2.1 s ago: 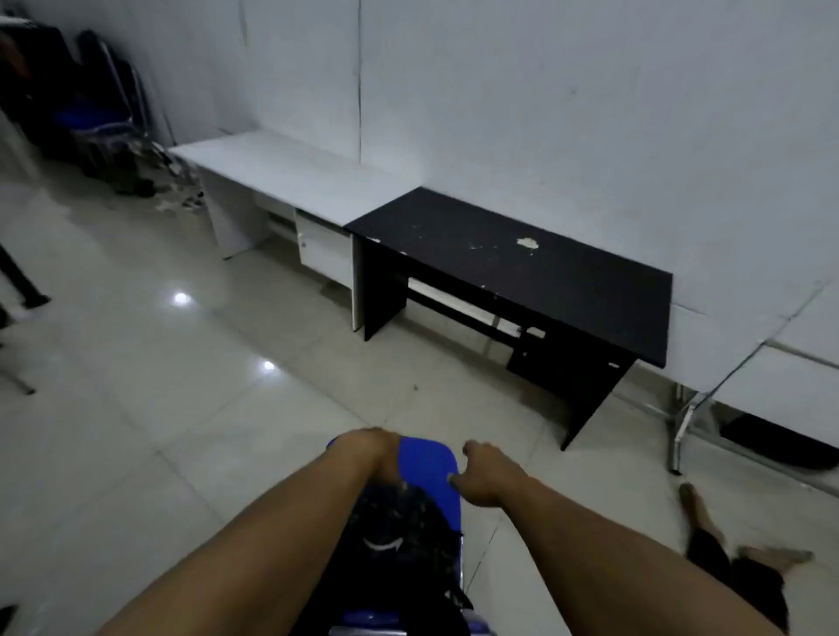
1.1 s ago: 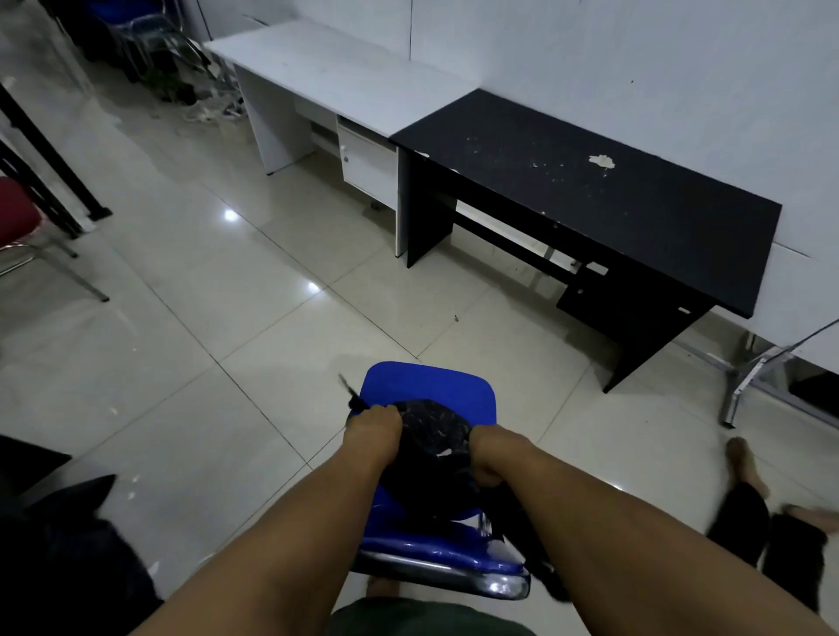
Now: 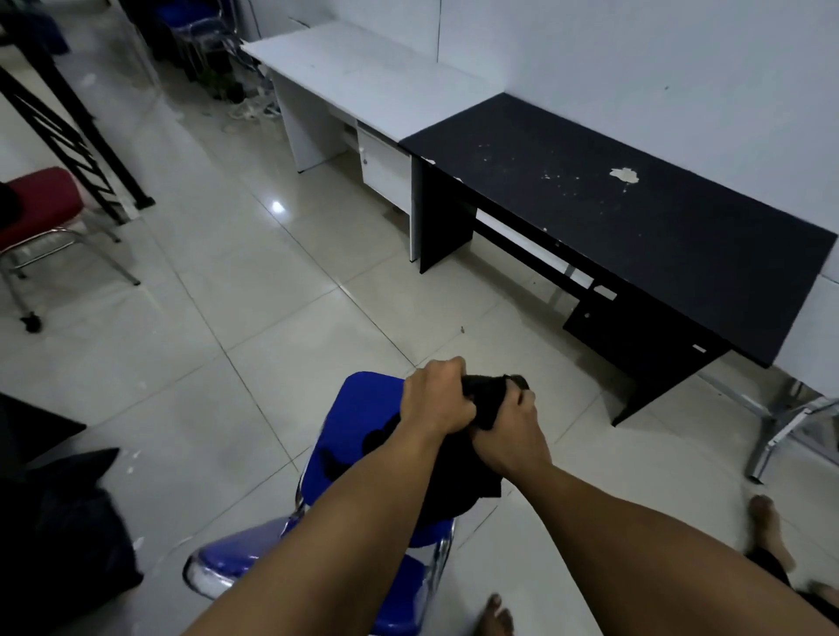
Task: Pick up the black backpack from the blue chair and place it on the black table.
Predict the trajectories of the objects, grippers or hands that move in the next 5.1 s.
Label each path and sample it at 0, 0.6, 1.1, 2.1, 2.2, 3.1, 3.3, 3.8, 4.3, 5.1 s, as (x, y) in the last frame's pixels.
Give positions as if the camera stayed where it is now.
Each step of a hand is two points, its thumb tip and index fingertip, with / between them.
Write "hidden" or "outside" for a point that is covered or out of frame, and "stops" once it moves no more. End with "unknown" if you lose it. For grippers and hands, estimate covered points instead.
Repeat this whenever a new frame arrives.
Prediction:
black patterned Nike backpack: (456, 452) (553, 398) (582, 303) (749, 192) (759, 188) (816, 174) (825, 174) (816, 186) (803, 199) (790, 182)
left hand: (461, 396)/(459, 386) (581, 318)/(571, 321) (573, 207)/(552, 205) (767, 42)/(754, 53) (777, 44)/(764, 53) outside outside outside outside outside/(835, 109)
right hand: (468, 424)/(501, 385) (567, 343)/(566, 342) (641, 217)/(648, 197) outside outside outside outside outside outside (836, 133)/outside

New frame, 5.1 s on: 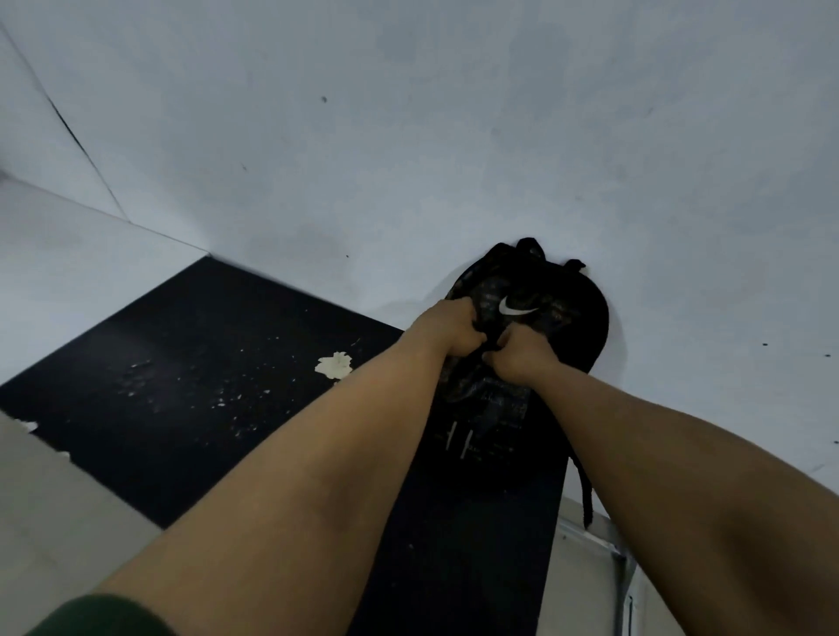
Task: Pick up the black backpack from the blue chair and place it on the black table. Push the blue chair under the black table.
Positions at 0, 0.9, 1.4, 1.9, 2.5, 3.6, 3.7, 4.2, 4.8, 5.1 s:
left hand: (484, 336)/(472, 323) outside outside outside outside unknown
right hand: (484, 355)/(498, 362) outside outside outside outside unknown

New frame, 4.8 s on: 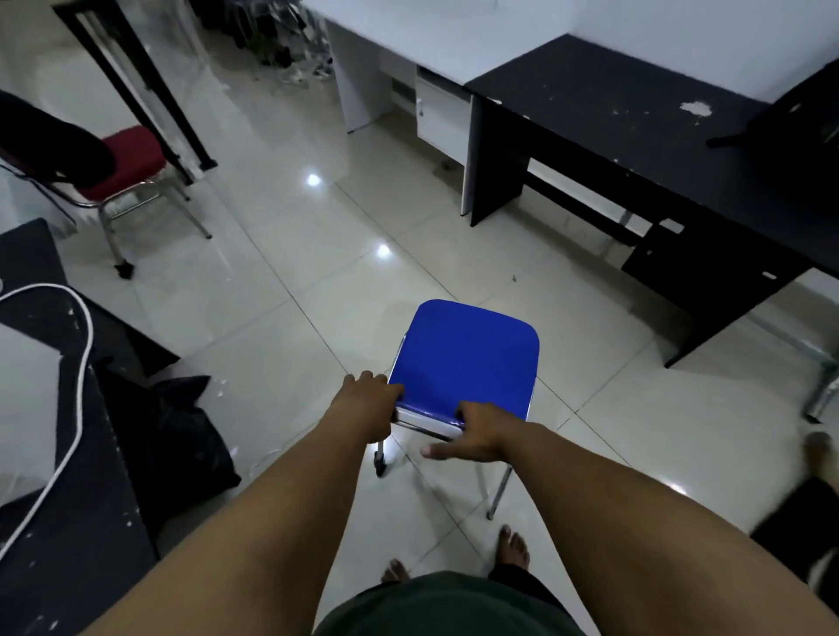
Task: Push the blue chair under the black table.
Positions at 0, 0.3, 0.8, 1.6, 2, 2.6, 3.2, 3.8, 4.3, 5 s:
blue chair with chrome frame: (456, 380) (456, 381) (455, 377) (470, 339) (477, 322) (474, 288) (473, 255) (483, 220) (503, 195) (521, 162)
left hand: (383, 417)/(400, 392) (385, 415)/(412, 395) (391, 406)/(416, 391) (426, 360)/(446, 344) (444, 335)/(460, 320) (449, 292)/(462, 283) (447, 250)/(459, 242) (454, 209)/(468, 203) (466, 180)/(484, 175) (484, 143)/(499, 144)
right hand: (421, 450)/(455, 430) (460, 437)/(459, 428) (453, 429)/(459, 424) (485, 373)/(491, 368) (495, 343)/(505, 340) (494, 295)/(500, 289) (484, 253)/(493, 249) (489, 210)/(498, 212) (499, 181)/(507, 187) (510, 145)/(520, 151)

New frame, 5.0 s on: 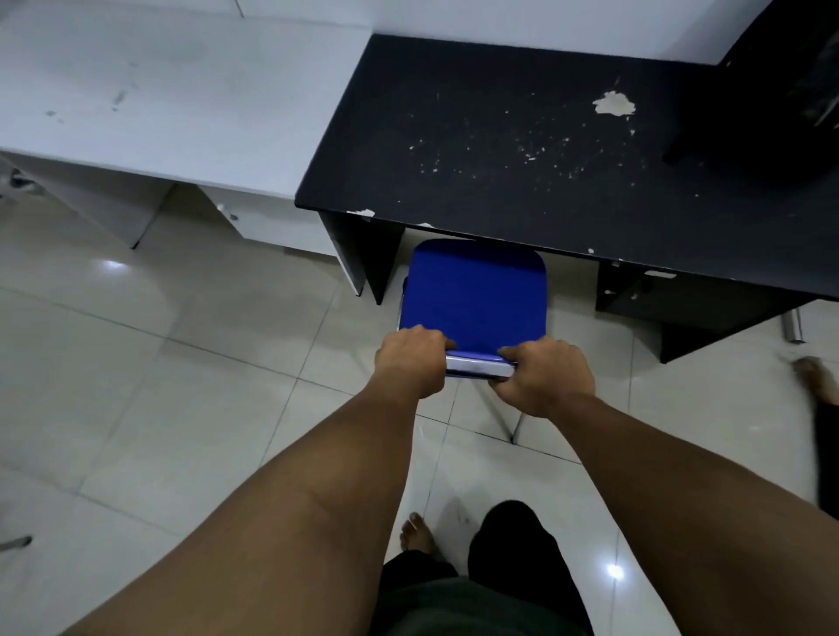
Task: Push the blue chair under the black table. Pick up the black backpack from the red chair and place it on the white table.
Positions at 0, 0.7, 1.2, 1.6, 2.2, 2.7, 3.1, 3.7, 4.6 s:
blue chair with chrome frame: (473, 319) (473, 290) (443, 285) (456, 288) (470, 288) (462, 280) (464, 271) stops
left hand: (432, 366)/(451, 347) (443, 277)/(462, 257) (405, 226)/(425, 215) (419, 231)/(435, 219) (433, 235)/(444, 223) (421, 238)/(419, 211) (425, 255)/(415, 216) (334, 455)/(321, 440) (105, 564)/(106, 553)
right hand: (491, 372)/(500, 357) (494, 282)/(502, 274) (448, 241)/(456, 241) (469, 241)/(476, 237) (484, 240)/(488, 231) (489, 243)/(494, 231) (460, 221)/(457, 230) (401, 400)/(417, 395) (195, 505)/(222, 493)

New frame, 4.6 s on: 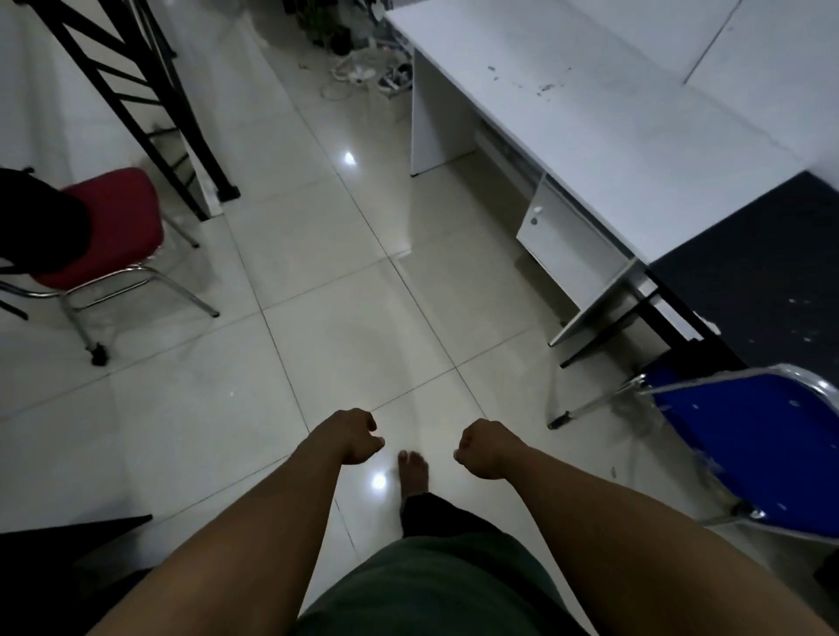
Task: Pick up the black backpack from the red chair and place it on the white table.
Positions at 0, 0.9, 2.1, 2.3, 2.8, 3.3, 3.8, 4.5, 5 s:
left hand: (384, 437)/(373, 423) (228, 312)/(226, 310) (71, 221)/(76, 226) (56, 215)/(64, 218) outside outside outside outside outside
right hand: (457, 450)/(469, 454) (294, 331)/(312, 336) (134, 240)/(152, 248) (117, 235)/(135, 242) (38, 225)/(39, 226) (7, 231)/(21, 239) outside outside outside

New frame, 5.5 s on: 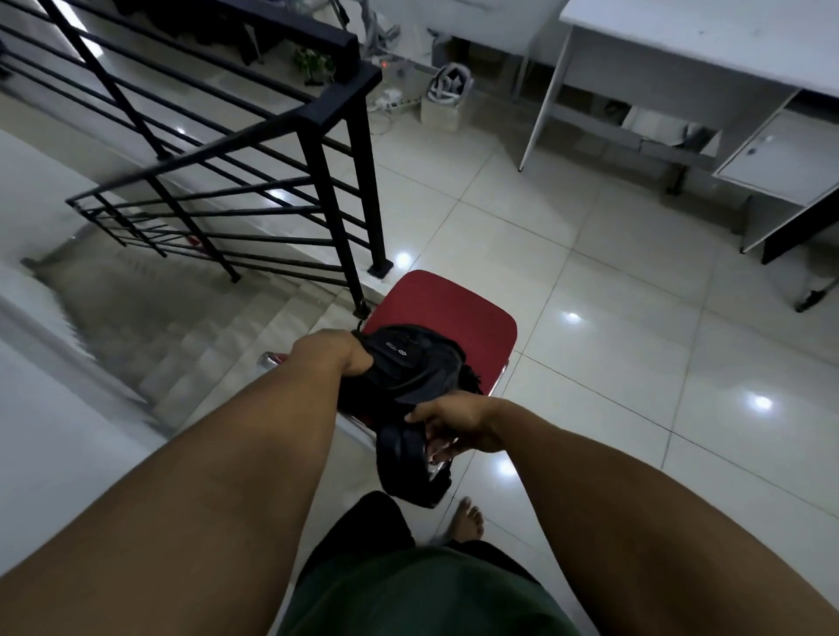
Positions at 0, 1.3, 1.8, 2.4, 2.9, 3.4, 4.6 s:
black backpack with small white logo: (400, 374) (411, 350) (437, 361) (520, 348) (606, 379) (647, 350) outside
left hand: (366, 363)/(345, 361) (378, 322)/(390, 297) (438, 318)/(430, 307) (530, 292)/(533, 285) (673, 295)/(660, 304) (636, 258)/(682, 200) outside
right hand: (409, 423)/(415, 432) (442, 351)/(472, 336) (488, 353)/(504, 337) (501, 332)/(572, 297) (643, 321)/(648, 318) (749, 313)/(728, 294) outside

